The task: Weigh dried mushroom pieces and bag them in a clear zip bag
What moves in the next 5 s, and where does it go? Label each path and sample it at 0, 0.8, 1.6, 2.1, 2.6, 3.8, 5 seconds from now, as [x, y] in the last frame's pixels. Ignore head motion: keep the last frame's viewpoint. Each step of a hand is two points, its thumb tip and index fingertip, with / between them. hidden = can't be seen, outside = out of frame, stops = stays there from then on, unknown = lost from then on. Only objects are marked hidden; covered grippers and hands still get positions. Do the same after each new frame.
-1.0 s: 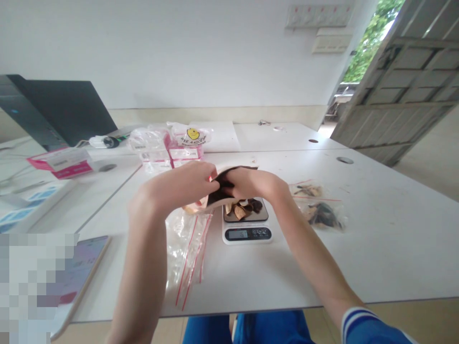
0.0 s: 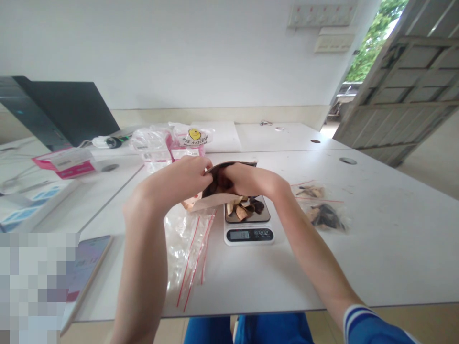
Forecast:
brown paper pouch: [209, 193] [198, 165] stops
clear zip bag with red seal: [182, 252] [182, 252] [182, 252] [182, 252] [182, 252] [182, 252] [202, 206]
dark-edged tan mushroom piece: hidden [266, 146] [273, 161] [283, 164] [281, 167] [290, 189] [278, 200]
cream mushroom slice with dark rim: hidden [262, 159] [274, 169] [281, 175] hidden [298, 218] [298, 218]
pale mushroom piece: hidden hidden hidden [235, 143] [110, 66] hidden hidden
left hand: [209, 176]/[208, 184] [253, 184]/[253, 177] [254, 210]/[250, 205] [237, 136]/[230, 147] [85, 72]/[162, 84] [211, 226]/[207, 224] [181, 202]/[188, 210]
right hand: [230, 188]/[222, 190] [258, 156]/[257, 155] [266, 168]/[268, 168] [274, 168]/[277, 170] [275, 176]/[275, 173] [276, 191]/[291, 190] [225, 199]/[245, 204]

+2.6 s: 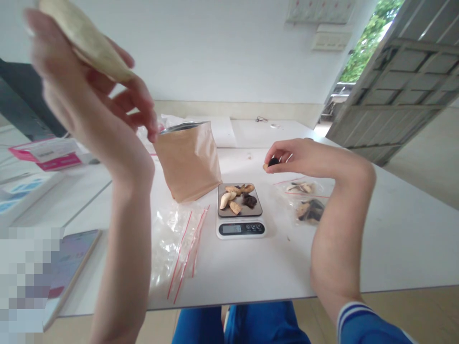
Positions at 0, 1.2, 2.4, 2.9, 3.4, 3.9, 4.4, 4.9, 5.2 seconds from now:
clear zip bag with red seal: [174, 247] [174, 247] [194, 201] [209, 200] [206, 200] stops
dark-edged tan mushroom piece: [273, 161] [282, 185] [270, 195] stops
dark mushroom piece: [250, 201] [250, 201] [250, 201] [250, 201] [251, 202] [246, 184] hidden hidden hidden
thin brown mushroom piece: [247, 188] [247, 188] [247, 188] [247, 188] [247, 188] [247, 188] [247, 188] [248, 189] [242, 174]
left hand: [57, 44]/[149, 66] [202, 219]/[198, 217] [171, 195]/[178, 203] [187, 180]/[186, 194] [182, 187]/[193, 185] [189, 187]/[192, 197] [187, 187]/[194, 192] stops
right hand: [267, 170]/[268, 167] [268, 186]/[283, 186] [217, 192]/[237, 198] [240, 192]/[250, 191] [245, 208]/[249, 203] [236, 177]/[237, 177] [226, 163]/[227, 160] [246, 193]/[243, 188] [241, 179]/[240, 176]

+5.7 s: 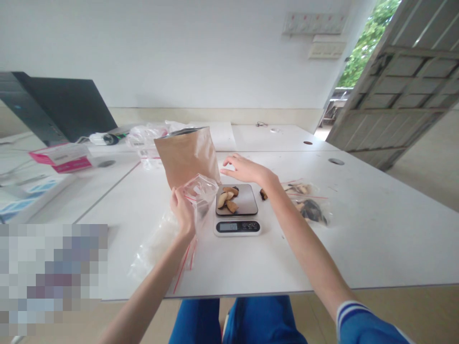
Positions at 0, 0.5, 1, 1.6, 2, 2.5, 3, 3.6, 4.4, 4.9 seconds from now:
clear zip bag with red seal: [200, 195] [194, 194] [197, 195] [209, 202] [205, 200] [198, 197] [203, 202] [212, 211] [239, 232] [242, 238]
bunch of dried mushroom pieces: [227, 196] [226, 197] [225, 187] [209, 187] [209, 199] [200, 198] [206, 205] [216, 216] [241, 238] [243, 241]
left hand: [181, 188]/[189, 193] [176, 188]/[183, 194] [179, 188]/[186, 192] [192, 187]/[194, 197] [187, 187]/[191, 192] [179, 185]/[189, 177] unknown
right hand: [219, 173]/[222, 169] [216, 193]/[217, 188] [220, 176]/[221, 179] [195, 159]/[205, 179] [201, 157]/[206, 178] [230, 213]/[231, 207] [210, 174]/[210, 168] [211, 236]/[216, 212] [269, 210]/[258, 222] [278, 219]/[264, 229]

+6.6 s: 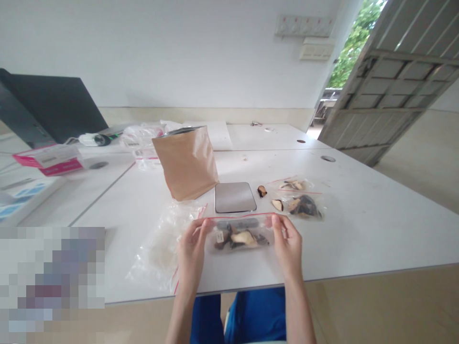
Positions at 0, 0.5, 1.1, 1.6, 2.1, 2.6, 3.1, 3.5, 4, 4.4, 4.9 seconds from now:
clear zip bag with red seal: [242, 235] [238, 236] [237, 238] [237, 237] [238, 240] [237, 238] [238, 241] [238, 243] [239, 240] [235, 243] [234, 245]
bunch of dried mushroom pieces: [242, 238] [238, 240] [237, 242] [238, 239] [239, 245] [239, 241] [240, 245] [241, 246] [241, 244] [238, 247] [236, 246]
left hand: [208, 220]/[213, 223] [202, 223]/[205, 219] [208, 223]/[208, 226] [209, 224]/[210, 227] [213, 225]/[214, 231] [212, 225]/[215, 231] [218, 229]/[221, 233] [221, 227]/[220, 226] [225, 230]/[226, 226] [221, 230]/[223, 229] [222, 232]/[223, 231]
right hand: [274, 216]/[267, 222] [273, 220]/[267, 222] [265, 221]/[264, 221] [265, 220]/[264, 221] [260, 222]/[255, 224] [260, 221]/[256, 223] [254, 225]/[250, 224] [254, 225]/[251, 224] [250, 224]/[245, 225] [244, 228]/[243, 229] [246, 227]/[242, 229]

